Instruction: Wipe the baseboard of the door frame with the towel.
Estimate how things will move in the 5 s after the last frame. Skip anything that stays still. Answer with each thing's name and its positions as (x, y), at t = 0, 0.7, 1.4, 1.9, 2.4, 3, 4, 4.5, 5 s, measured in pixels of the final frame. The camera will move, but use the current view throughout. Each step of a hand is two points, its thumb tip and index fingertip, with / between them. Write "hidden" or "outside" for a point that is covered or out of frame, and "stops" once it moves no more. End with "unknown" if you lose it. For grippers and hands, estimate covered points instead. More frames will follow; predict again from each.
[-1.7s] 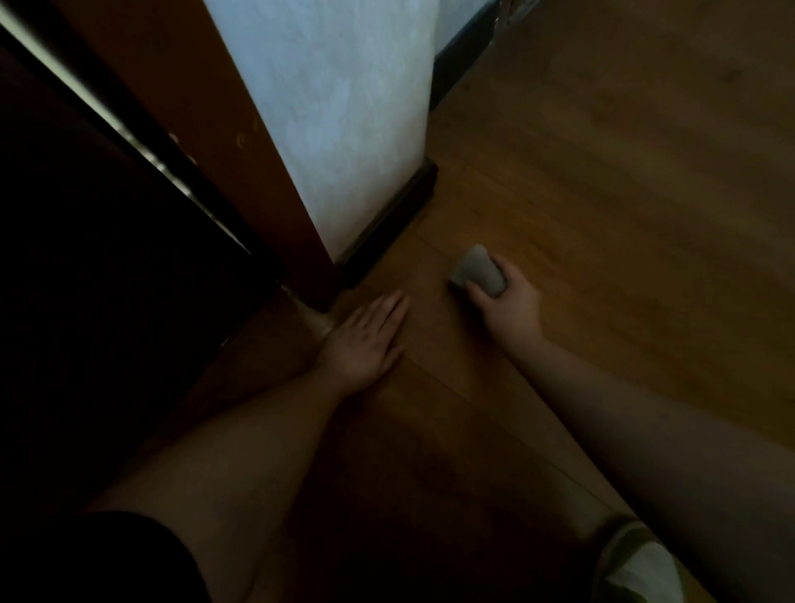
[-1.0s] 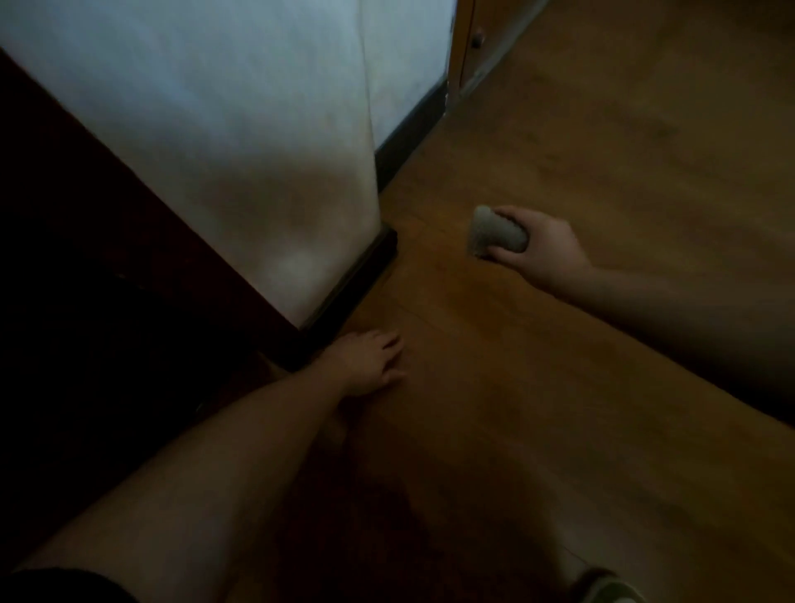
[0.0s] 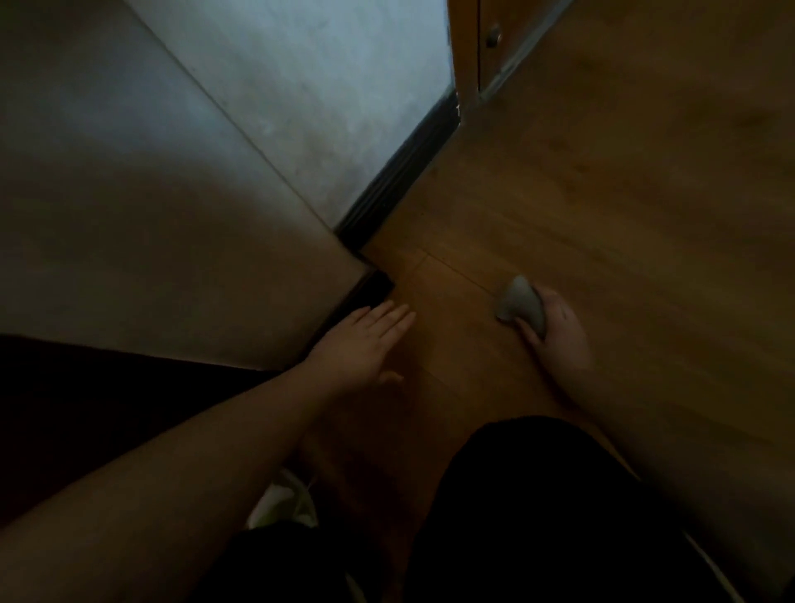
folded gray towel: (520, 305) (511, 249) (511, 241) (466, 152) (455, 128) (395, 217) (466, 150) (449, 128) (375, 226)
left hand: (409, 367)/(412, 303) (436, 354)/(436, 284) (433, 349)/(420, 296) (423, 360)/(420, 297) stops
right hand: (515, 320)/(533, 287) (509, 263)/(527, 231) (503, 256)/(523, 227) (467, 162)/(475, 136) (447, 141)/(464, 113) (392, 230)/(395, 203) (461, 158)/(476, 132) (440, 142)/(457, 111) (374, 241)/(374, 217)

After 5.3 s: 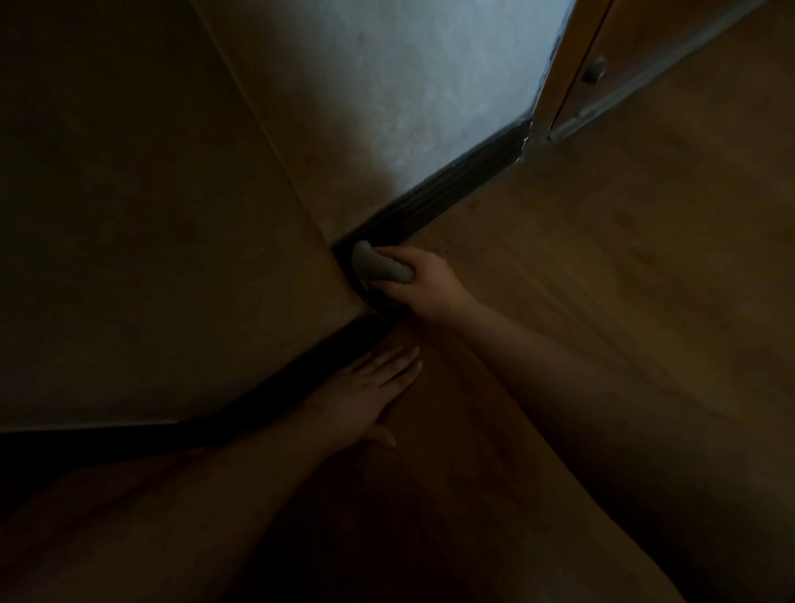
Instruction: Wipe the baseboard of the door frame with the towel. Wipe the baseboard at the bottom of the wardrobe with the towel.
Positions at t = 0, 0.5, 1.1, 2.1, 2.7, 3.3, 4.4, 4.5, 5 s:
folded gray towel: (379, 266) (460, 254) (520, 126) (394, 294) (537, 331) outside hidden hidden hidden
left hand: (401, 436)/(422, 356) (401, 438)/(420, 356) (404, 431)/(426, 354) (404, 434)/(417, 357) (404, 419)/(424, 367) (550, 454)/(540, 424) unknown
right hand: (378, 284)/(375, 252) (456, 271)/(456, 235) (510, 142)/(527, 110) (393, 314)/(385, 275) (525, 347)/(539, 302) outside unknown

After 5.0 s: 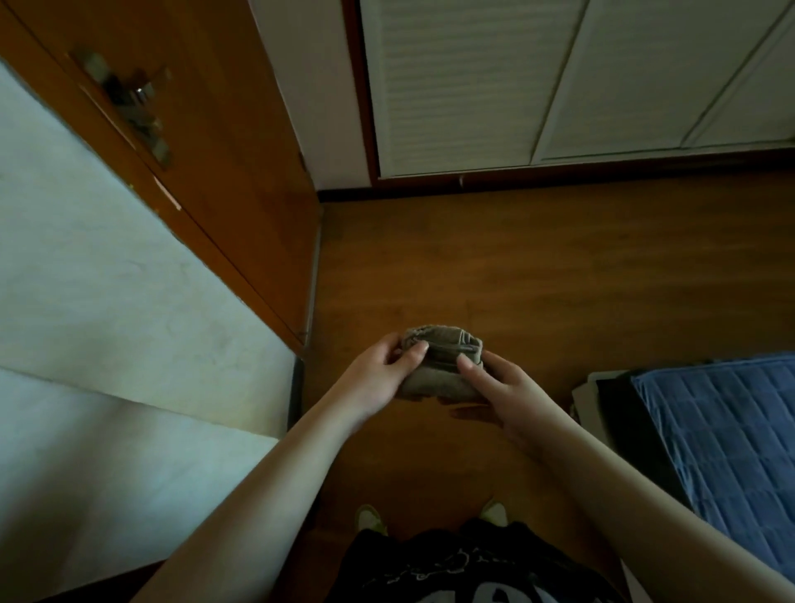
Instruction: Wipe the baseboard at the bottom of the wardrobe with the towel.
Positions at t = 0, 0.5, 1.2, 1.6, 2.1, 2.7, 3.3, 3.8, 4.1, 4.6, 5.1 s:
folded gray towel: (440, 362) (454, 306) (374, 185) (417, 118) (404, 87) (344, 53) (355, 34) (340, 77) (347, 114) (353, 182) (330, 202)
left hand: (429, 337)/(428, 338) (442, 297)/(436, 282) (359, 185)/(368, 167) (407, 107)/(412, 104) (394, 89)/(392, 82) (333, 63)/(332, 49) (344, 43)/(343, 31) (328, 88)/(332, 72) (326, 123)/(325, 117) (342, 211)/(336, 200) (346, 244)/(333, 227)
right hand: (460, 357)/(448, 355) (465, 305)/(462, 293) (387, 157)/(377, 185) (415, 117)/(415, 130) (401, 93)/(404, 83) (334, 49)/(345, 48) (350, 30)/(353, 29) (334, 77)/(337, 72) (342, 119)/(349, 111) (350, 186)/(355, 178) (330, 206)/(333, 199)

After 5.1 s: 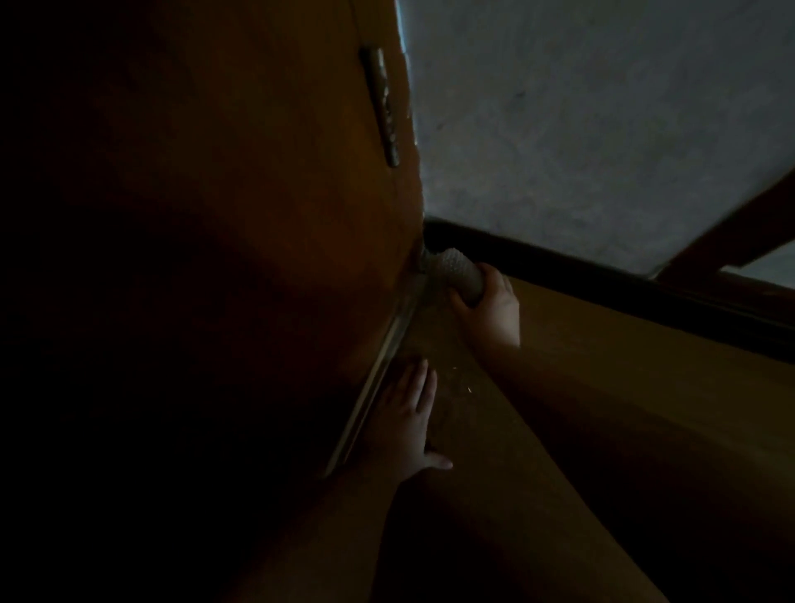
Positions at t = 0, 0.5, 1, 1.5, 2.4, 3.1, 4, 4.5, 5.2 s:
folded gray towel: (456, 274) (434, 259) (573, 305) (668, 342) (464, 243) (724, 337) (433, 226) (581, 272) (794, 387)
left hand: (452, 456)/(433, 365) (449, 454)/(429, 364) (458, 460)/(443, 365) (449, 453)/(465, 361) (448, 450)/(460, 361) (457, 450)/(465, 359) (422, 419)/(424, 332) (441, 412)/(422, 338) (514, 455)/(533, 351)
right hand: (449, 292)/(474, 263) (431, 272)/(455, 256) (570, 320)/(603, 301) (656, 355)/(695, 342) (457, 251)/(484, 235) (712, 349)/(756, 326) (431, 236)/(444, 213) (575, 286)/(603, 263) (778, 397)/outside

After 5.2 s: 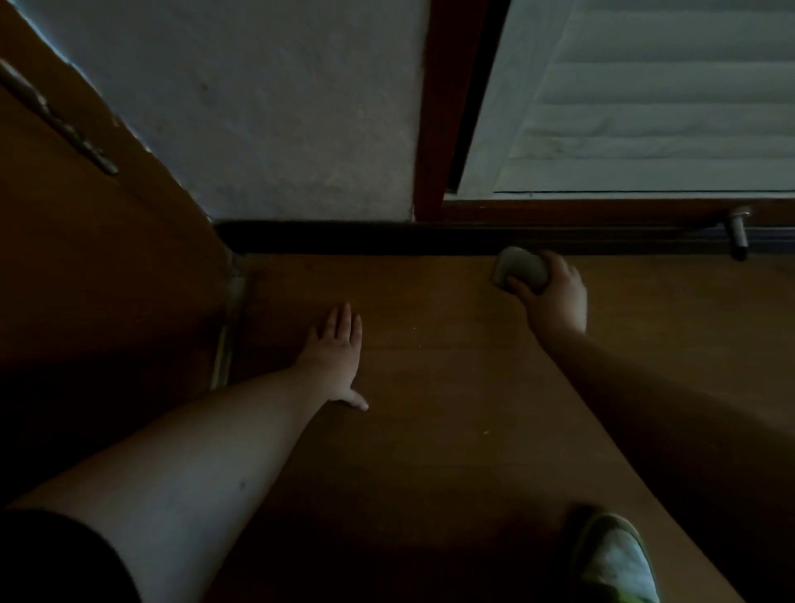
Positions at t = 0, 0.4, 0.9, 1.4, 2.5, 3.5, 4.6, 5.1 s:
folded gray towel: (519, 270) (430, 273) (437, 266) (574, 275) (552, 255) (437, 237) (607, 310) (590, 287)
left hand: (365, 405)/(356, 312) (372, 391)/(357, 309) (371, 390)/(356, 308) (375, 392)/(358, 308) (371, 395)/(378, 307) (418, 384)/(407, 305) (413, 388)/(407, 307) (462, 360)/(457, 286)
right hand: (511, 280)/(540, 252) (423, 285)/(442, 256) (437, 277)/(456, 251) (571, 286)/(601, 268) (547, 268)/(571, 246) (435, 245)/(456, 225) (602, 316)/(628, 296) (592, 291)/(603, 270)

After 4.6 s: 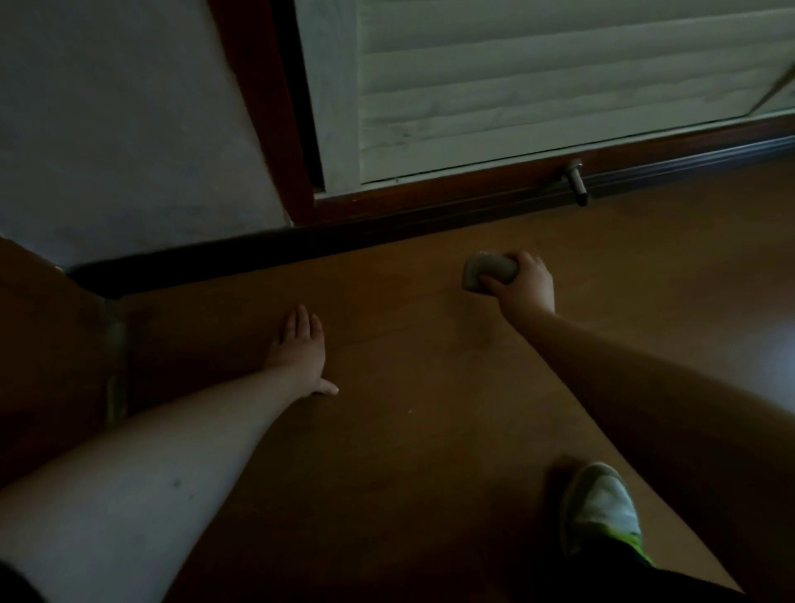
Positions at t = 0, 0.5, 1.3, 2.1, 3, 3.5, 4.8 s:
folded gray towel: (488, 271) (468, 254) (469, 251) (435, 238) (535, 220) (412, 245) (460, 225)
left hand: (334, 389)/(311, 312) (370, 348)/(351, 280) (435, 349)/(405, 282) (446, 351)/(403, 288) stops
right hand: (484, 277)/(503, 255) (469, 257)/(476, 237) (467, 262)/(477, 236) (438, 251)/(451, 229) (537, 229)/(558, 212) (415, 255)/(428, 232) (458, 236)/(475, 224)

